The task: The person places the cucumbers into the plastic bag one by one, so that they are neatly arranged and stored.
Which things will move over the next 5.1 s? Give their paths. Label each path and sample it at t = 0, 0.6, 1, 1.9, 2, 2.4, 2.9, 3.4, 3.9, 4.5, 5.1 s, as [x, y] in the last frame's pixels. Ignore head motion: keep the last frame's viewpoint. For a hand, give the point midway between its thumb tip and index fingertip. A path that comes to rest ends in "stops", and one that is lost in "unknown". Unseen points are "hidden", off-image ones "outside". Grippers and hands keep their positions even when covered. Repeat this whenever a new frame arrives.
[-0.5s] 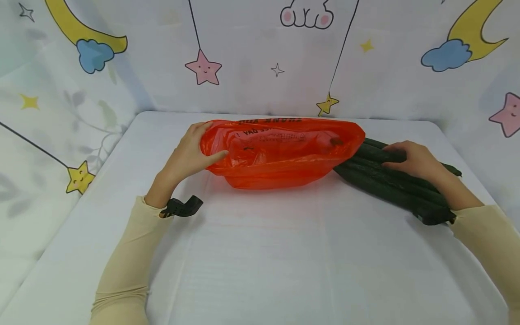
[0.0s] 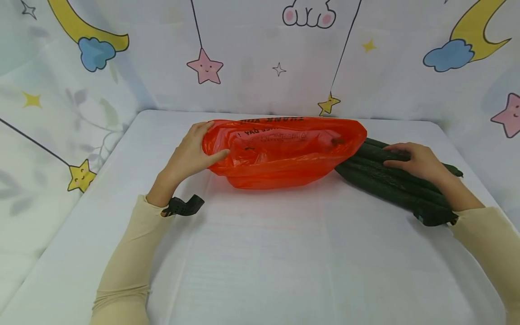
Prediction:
dark green cucumber: [401, 157] [403, 156] [403, 155] [408, 143] [408, 140] [410, 134] [412, 126] [410, 120] [397, 119] [381, 124] [357, 130]
right hand: [387, 156] [388, 153] [389, 152] [395, 139] [396, 137] [400, 130] [403, 121] [401, 115] [390, 116] [373, 123] [350, 131]

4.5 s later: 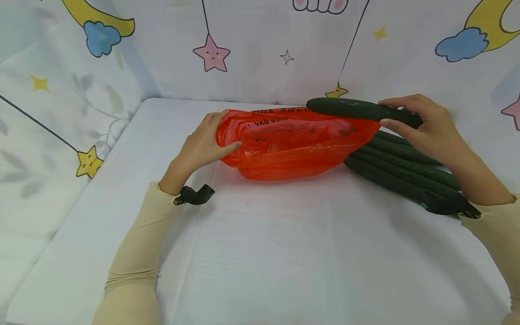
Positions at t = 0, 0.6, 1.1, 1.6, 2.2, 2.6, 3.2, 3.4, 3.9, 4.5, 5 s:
dark green cucumber: [394, 115] [369, 121] [346, 126] [327, 131] [318, 136] [306, 139] [300, 140] [299, 140] [298, 141] [297, 145] [298, 148]
right hand: [385, 113] [361, 122] [341, 128] [322, 133] [310, 139] [299, 142] [294, 144] [293, 145] [293, 146] [293, 147] [294, 150]

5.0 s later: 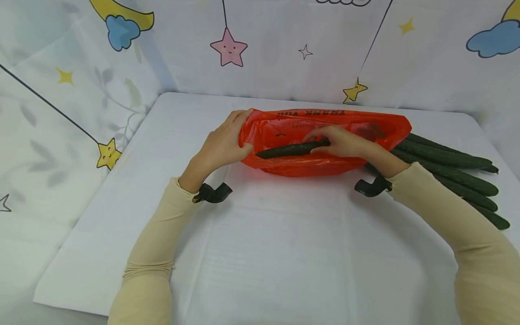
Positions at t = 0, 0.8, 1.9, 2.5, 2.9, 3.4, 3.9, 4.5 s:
right hand: [310, 148] [310, 152] [318, 150] [327, 147] [331, 143] [341, 139] [356, 132] [377, 131]

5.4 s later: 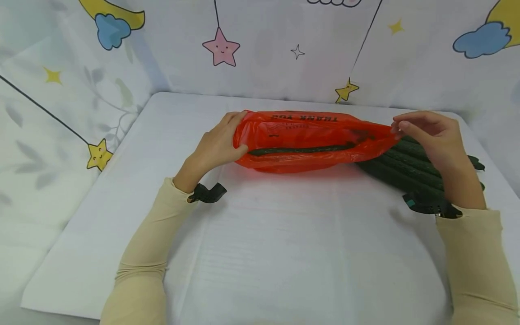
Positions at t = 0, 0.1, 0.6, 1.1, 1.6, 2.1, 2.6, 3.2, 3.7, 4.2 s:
right hand: [403, 122] [405, 122] [414, 119] [407, 133] [407, 136] [406, 141] [404, 143] stops

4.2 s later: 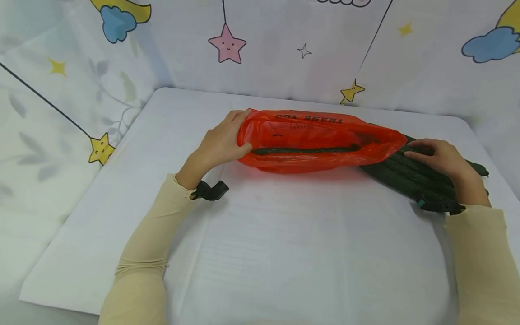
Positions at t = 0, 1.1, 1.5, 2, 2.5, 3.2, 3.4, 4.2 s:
dark green cucumber with a tapered stem end: [429, 152] [427, 150] [426, 146] [428, 142] [427, 140] [427, 134] [424, 134] [394, 140]
right hand: [411, 149] [414, 143] [418, 140] [420, 134] [418, 133] [416, 128] [413, 127] [386, 141]

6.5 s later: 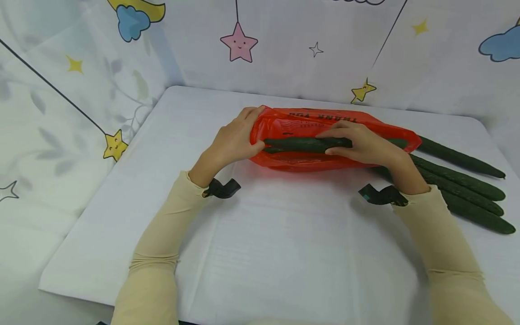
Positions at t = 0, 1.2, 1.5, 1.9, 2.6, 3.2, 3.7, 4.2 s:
dark green cucumber with a tapered stem end: [336, 144] [326, 142] [325, 139] [321, 140] stops
right hand: [326, 147] [316, 141] [315, 138] [313, 140] [313, 142] [316, 143] [327, 145] [344, 143]

